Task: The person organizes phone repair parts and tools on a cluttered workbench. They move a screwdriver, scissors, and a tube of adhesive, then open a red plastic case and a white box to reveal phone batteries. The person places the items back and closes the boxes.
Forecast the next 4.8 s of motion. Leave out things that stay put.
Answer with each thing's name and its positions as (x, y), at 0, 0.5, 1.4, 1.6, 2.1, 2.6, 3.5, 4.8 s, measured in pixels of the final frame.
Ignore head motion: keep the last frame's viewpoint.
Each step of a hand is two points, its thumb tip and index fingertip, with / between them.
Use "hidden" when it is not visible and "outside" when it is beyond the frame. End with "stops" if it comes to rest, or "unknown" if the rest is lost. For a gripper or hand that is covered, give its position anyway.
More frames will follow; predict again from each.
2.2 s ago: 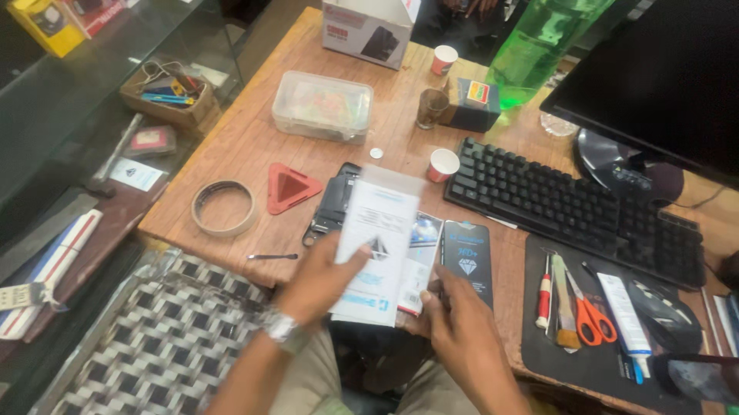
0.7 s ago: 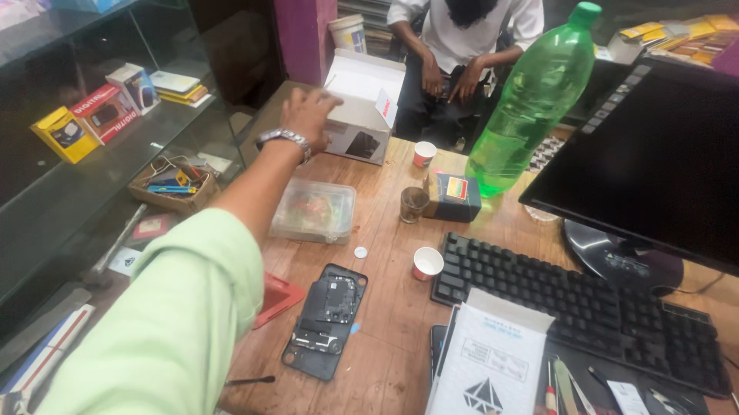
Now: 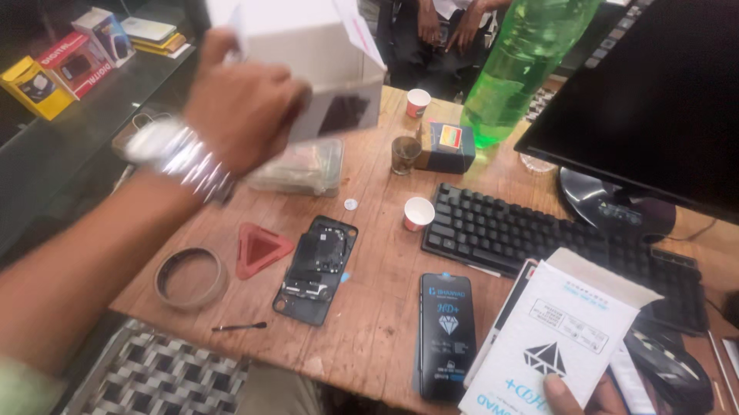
white Bhajwad cardboard box: (314, 75) (342, 353) (335, 353) (336, 351) (339, 344) (339, 337) (352, 338) (357, 320)
bundle of white sleeves and red battery packaging: (554, 340) (606, 399) outside (496, 413) outside outside outside outside
left hand: (285, 105)/(290, 115) outside outside outside outside outside outside outside/(200, 405)
right hand: (561, 379)/(572, 339) (601, 413)/(612, 369) (476, 367)/(476, 317) (493, 356)/(507, 304) (410, 388)/(376, 342) (426, 387)/(363, 338) (412, 359)/(356, 332) (439, 354)/(441, 313)

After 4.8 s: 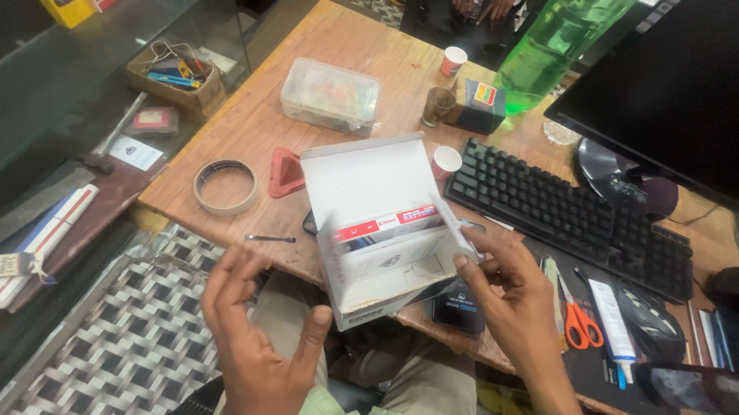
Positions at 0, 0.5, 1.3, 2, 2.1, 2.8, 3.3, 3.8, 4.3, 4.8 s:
white Bhajwad cardboard box: (381, 240) (384, 243) (337, 260) (356, 282) (359, 283) (354, 274) (353, 273) (350, 251) (343, 252) (342, 252)
bundle of white sleeves and red battery packaging: (390, 240) (390, 240) (390, 240) (390, 240) (390, 240) (390, 240) (390, 240) (390, 240) (353, 271) (344, 286)
left hand: (321, 310)/(258, 264) (379, 333)/(343, 258) (340, 349)/(322, 294) (346, 351)/(328, 295) (349, 351)/(326, 298) (346, 351)/(311, 293) (338, 332)/(340, 293) (275, 236)/(285, 214) (341, 293)/(286, 205) (294, 313)/(287, 207)
right hand: (460, 266)/(465, 234) (442, 294)/(458, 239) (407, 301)/(411, 256) (403, 283)/(402, 260) (407, 282)/(410, 262) (423, 281)/(417, 252) (428, 285)/(412, 258) (408, 274)/(424, 222) (394, 286)/(359, 249) (393, 314)/(377, 288)

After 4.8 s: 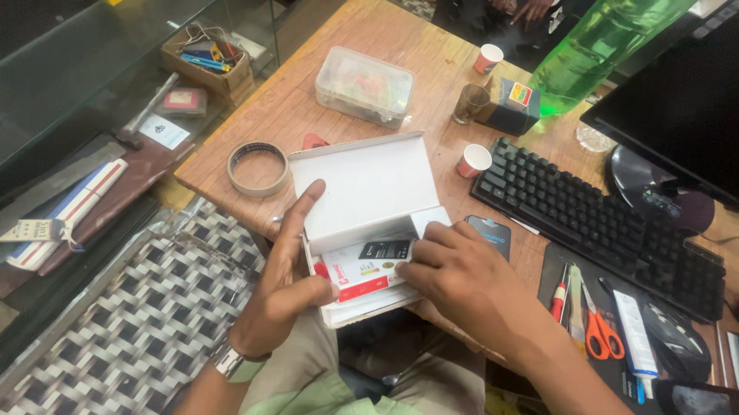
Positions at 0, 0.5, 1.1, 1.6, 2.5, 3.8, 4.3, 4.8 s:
white Bhajwad cardboard box: (372, 236) (371, 237) (396, 257) (380, 259) (399, 24) (274, 73) (274, 70) (272, 58)
bundle of white sleeves and red battery packaging: (369, 271) (385, 278) hidden hidden hidden hidden hidden hidden
left hand: (322, 292)/(319, 188) (369, 269)/(320, 186) (385, 309)/(368, 268) (368, 315)/(375, 293) (287, 153)/(245, 91) (264, 106)/(226, 61) (241, 101)/(204, 69) (281, 115)/(205, 57)
right hand: (418, 302)/(404, 275) (417, 288)/(402, 257) (450, 277)/(465, 208) (460, 286)/(441, 259) (431, 76)/(461, 4) (321, 49)/(263, 18) (335, 52)/outside (390, 119)/(390, 63)

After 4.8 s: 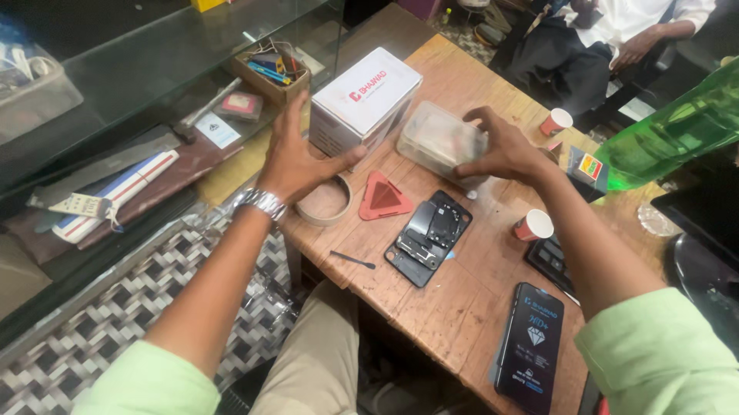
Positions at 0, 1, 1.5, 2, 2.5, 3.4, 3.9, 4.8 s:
clear plastic lidded container: (442, 144) (472, 114) (431, 152) (418, 151) stops
red triangular plastic stand: (382, 198) (382, 198) (382, 198) (382, 198) (364, 207) (477, 175) stops
left hand: (361, 159)/(300, 92) (366, 159)/(335, 87) (362, 161)/(329, 80) (369, 162)/(316, 72) (331, 239)/(318, 200) (330, 241)/(321, 212) (313, 269)/(273, 256) (416, 341)/(406, 327)
right hand: (460, 175)/(468, 120) (509, 153)/(497, 84) (474, 166)/(437, 117) (459, 164)/(423, 119) (377, 210)/(362, 209) (490, 178)/(489, 160) (467, 200)/(460, 189) (471, 361)/(459, 330)

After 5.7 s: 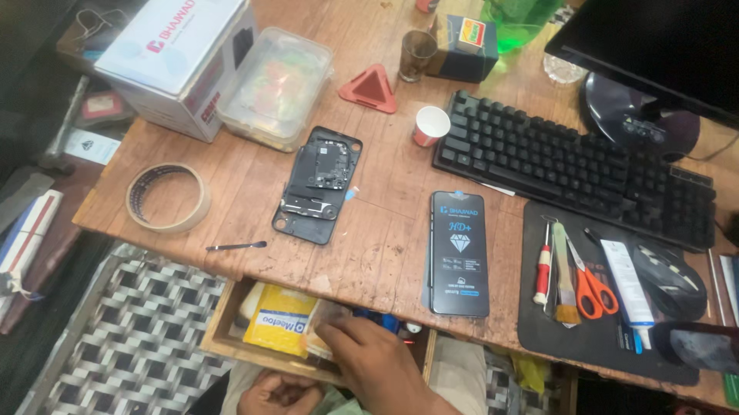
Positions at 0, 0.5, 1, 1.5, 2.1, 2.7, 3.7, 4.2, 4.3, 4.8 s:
left hand: (317, 386)/(308, 380) (311, 390)/(304, 390) (320, 397)/(316, 391) (326, 389)/(317, 386) (346, 298)/(329, 286) (337, 291)/(327, 277) (396, 277)/(371, 218) (468, 161)/(444, 104) (462, 161)/(436, 104) (451, 168)/(425, 110)
right hand: (343, 357)/(324, 331) (312, 363)/(298, 345) (382, 357)/(365, 338) (506, 339)/(502, 319) (506, 349)/(508, 329) (524, 331)/(533, 309) (488, 319)/(531, 271) (520, 331)/(563, 284) (520, 333)/(562, 286) (470, 308)/(508, 264)

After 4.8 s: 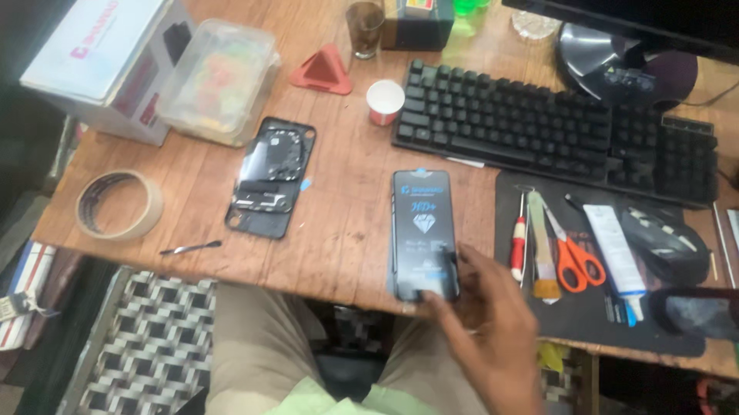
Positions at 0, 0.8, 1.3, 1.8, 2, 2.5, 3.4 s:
smartphone with printed screen protector: (424, 234) (433, 239) (418, 231) (361, 237) (342, 249) (242, 252) (306, 283)
grey-blue phone back panel: hidden hidden (392, 255) (392, 255) (392, 255) (413, 244) (402, 246)
left hand: (358, 154)/(324, 95) (427, 259)/(403, 221) (419, 234)/(401, 237) (374, 236)/(363, 232) (335, 237)/(345, 233) (212, 256)/(234, 233) (285, 277)/(298, 253)
right hand: (430, 298)/(468, 248) (457, 273)/(477, 254) (416, 276)/(438, 238) (349, 286)/(385, 241) (320, 312)/(341, 258) (391, 291)/(449, 252) (420, 289)/(452, 239)

